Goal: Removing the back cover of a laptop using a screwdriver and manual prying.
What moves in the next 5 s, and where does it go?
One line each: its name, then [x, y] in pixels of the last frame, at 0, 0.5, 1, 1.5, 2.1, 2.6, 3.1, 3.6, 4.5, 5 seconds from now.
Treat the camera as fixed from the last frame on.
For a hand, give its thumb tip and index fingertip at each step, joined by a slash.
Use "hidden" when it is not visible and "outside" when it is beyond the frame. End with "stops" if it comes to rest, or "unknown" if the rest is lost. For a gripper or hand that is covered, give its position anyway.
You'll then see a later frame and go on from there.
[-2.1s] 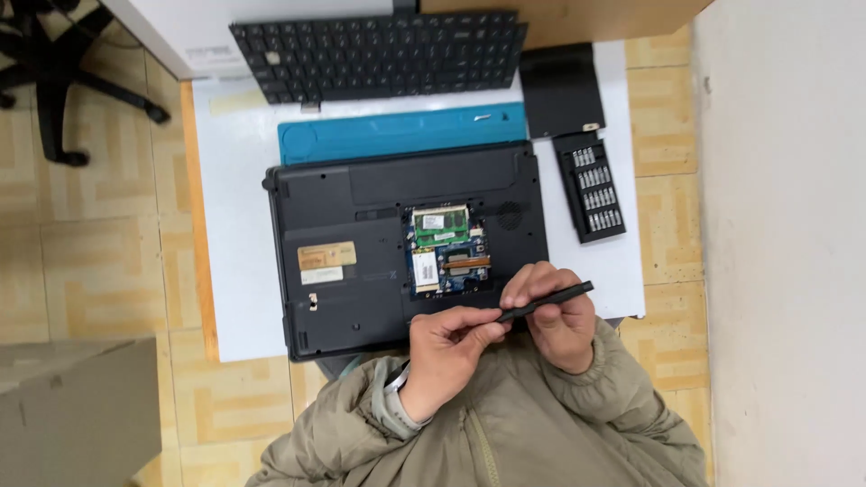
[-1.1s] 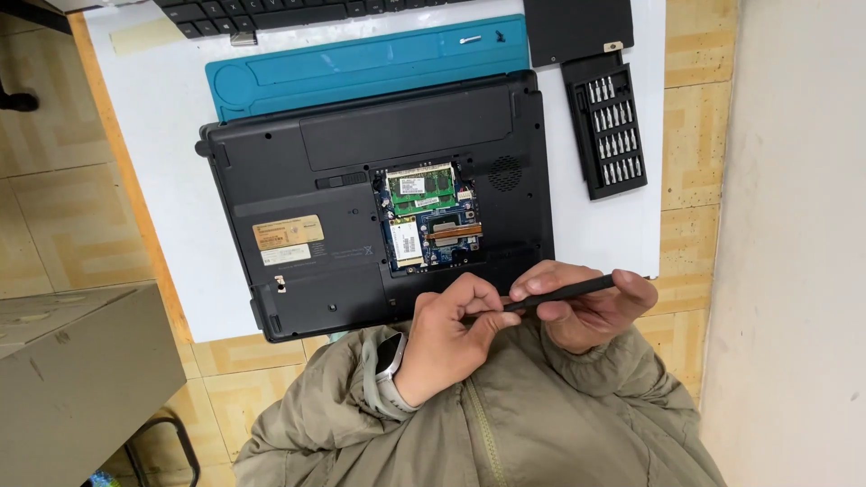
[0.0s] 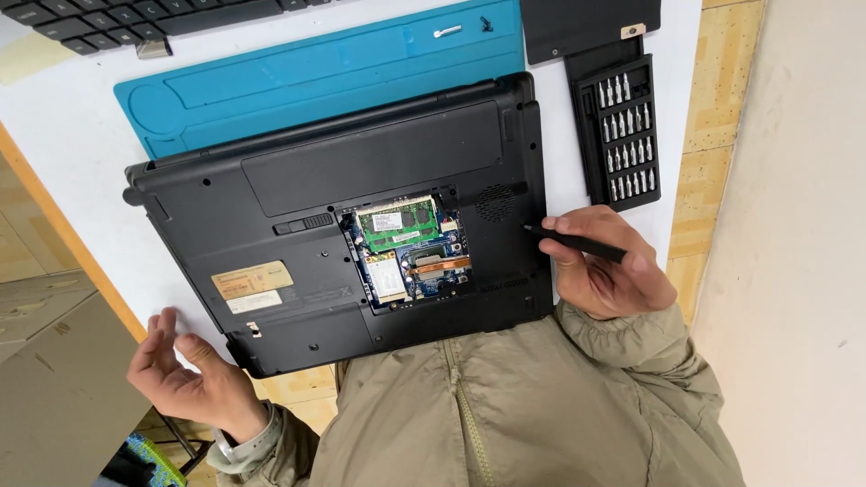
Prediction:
black precision screwdriver: [579, 243] [566, 249] [565, 258] [566, 251] [568, 244] [581, 244] [574, 249] [584, 242] [569, 337] [678, 261]
silver screwdriver bit: [528, 227] [533, 223] [535, 224] [537, 224] [536, 221] hidden hidden hidden [488, 311] hidden
left hand: [179, 336]/[159, 337] [176, 342]/[169, 330] [177, 354]/[173, 338] [171, 362]/[171, 343] [171, 363]/[170, 346] [172, 364]/[170, 345] [172, 363]/[171, 345] [172, 366]/[171, 347] [451, 376]/[438, 332] [379, 93]/[402, 95]
right hand: [552, 237]/[640, 264] [549, 238]/[608, 275] [555, 246]/[590, 282] [546, 233]/[594, 276] [543, 252]/[603, 268] [616, 259]/[603, 256] [555, 240]/[616, 281] [602, 252]/[600, 253] [566, 342]/[663, 346] [670, 262]/[781, 283]

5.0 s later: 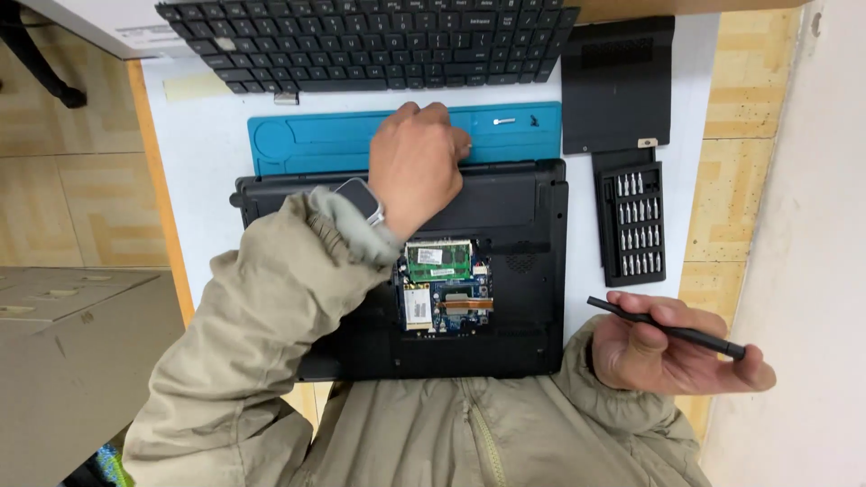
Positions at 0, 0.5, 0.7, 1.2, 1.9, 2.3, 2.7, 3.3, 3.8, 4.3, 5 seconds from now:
black precision screwdriver: [667, 327] [673, 299] [675, 284] [644, 283] [622, 315] [620, 309] [619, 308] [620, 282] [647, 170] [591, 173] [584, 170]
silver screwdriver bit: [503, 120] [526, 183] [537, 212] [568, 297] [546, 320] hidden hidden hidden [595, 139] hidden hidden
left hand: [440, 160]/[457, 165] [487, 130]/[492, 131] [481, 133]/[498, 119] [552, 284]/[564, 287] [533, 310]/[541, 315] [539, 312]/[549, 313] [546, 324]/[560, 320] [549, 304]/[555, 293] [394, 223]/[389, 201] [246, 208]/[223, 197] [230, 185]/[223, 183]
right hand: [661, 327]/[752, 357] [668, 291]/[752, 317] [670, 274]/[753, 299] [647, 277]/[719, 284] [619, 315]/[703, 318] [619, 317]/[699, 312] [612, 325]/[685, 296] [599, 299]/[689, 258] [623, 184]/[722, 169] [570, 194]/[623, 162] [563, 185]/[612, 161]

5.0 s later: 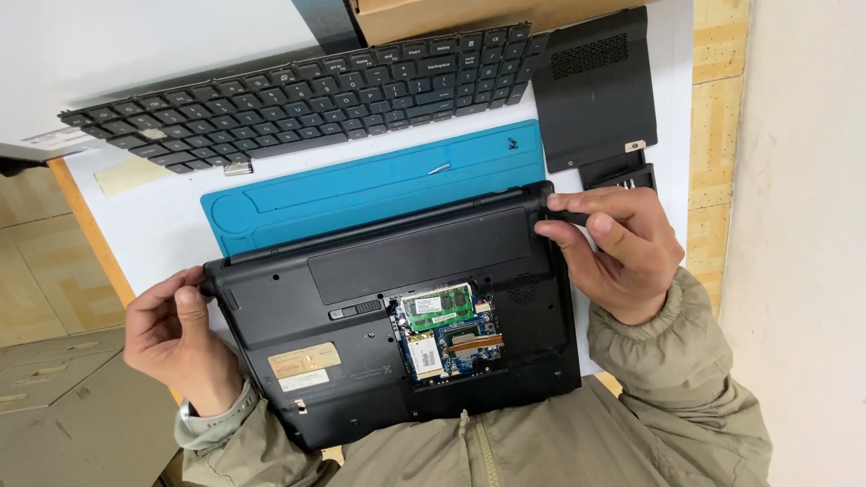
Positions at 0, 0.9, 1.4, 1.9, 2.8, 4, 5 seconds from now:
left hand: [186, 284]/[179, 281] [169, 282]/[177, 279] [166, 280]/[177, 278] [162, 282]/[176, 278] [155, 283]/[173, 280] stops
right hand: [548, 224]/[601, 218] [569, 227]/[615, 224] [563, 224]/[612, 222] [552, 222]/[619, 218] [574, 221]/[613, 221] [563, 214]/[620, 213] [566, 215]/[620, 214]

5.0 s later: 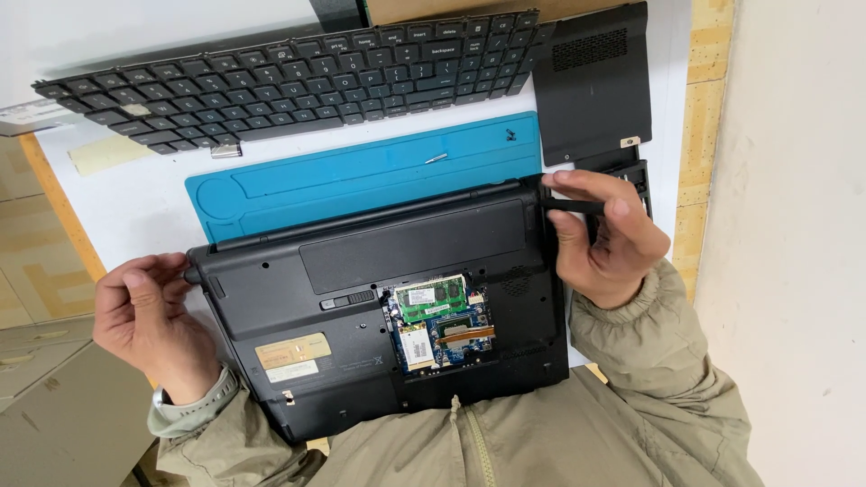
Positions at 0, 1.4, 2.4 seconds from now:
black laptop: [387, 306] [399, 318] [437, 323]
black precision screwdriver: [576, 206] [605, 209] [701, 224]
silver screwdriver bit: hidden [553, 248] [671, 259]
left hand: [132, 270]/[156, 264] [204, 263]/[193, 257] [240, 376]/[181, 334]
right hand: [564, 207]/[622, 207] [596, 214]/[656, 167] [706, 223]/[735, 185]

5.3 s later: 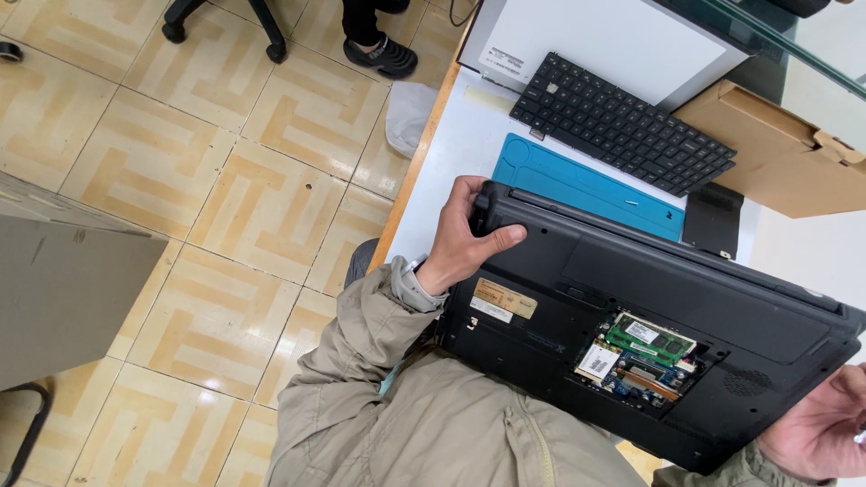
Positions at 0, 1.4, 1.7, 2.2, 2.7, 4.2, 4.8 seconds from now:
black laptop: [636, 325] [649, 338] [649, 333] [658, 330] [620, 288] [615, 227] [618, 224]
black precision screwdriver: hidden [808, 391] [799, 379] [793, 378] [735, 318] [723, 261] [739, 227]
silver screwdriver bit: hidden [749, 412] [745, 400] [741, 400] [704, 337] [682, 261] [716, 215]
left hand: [519, 230]/[495, 191] [504, 217]/[486, 186] [499, 214]/[482, 185] [504, 216]/[483, 184] [508, 196]/[481, 173] [497, 196]/[460, 174] [440, 235]/[427, 213]

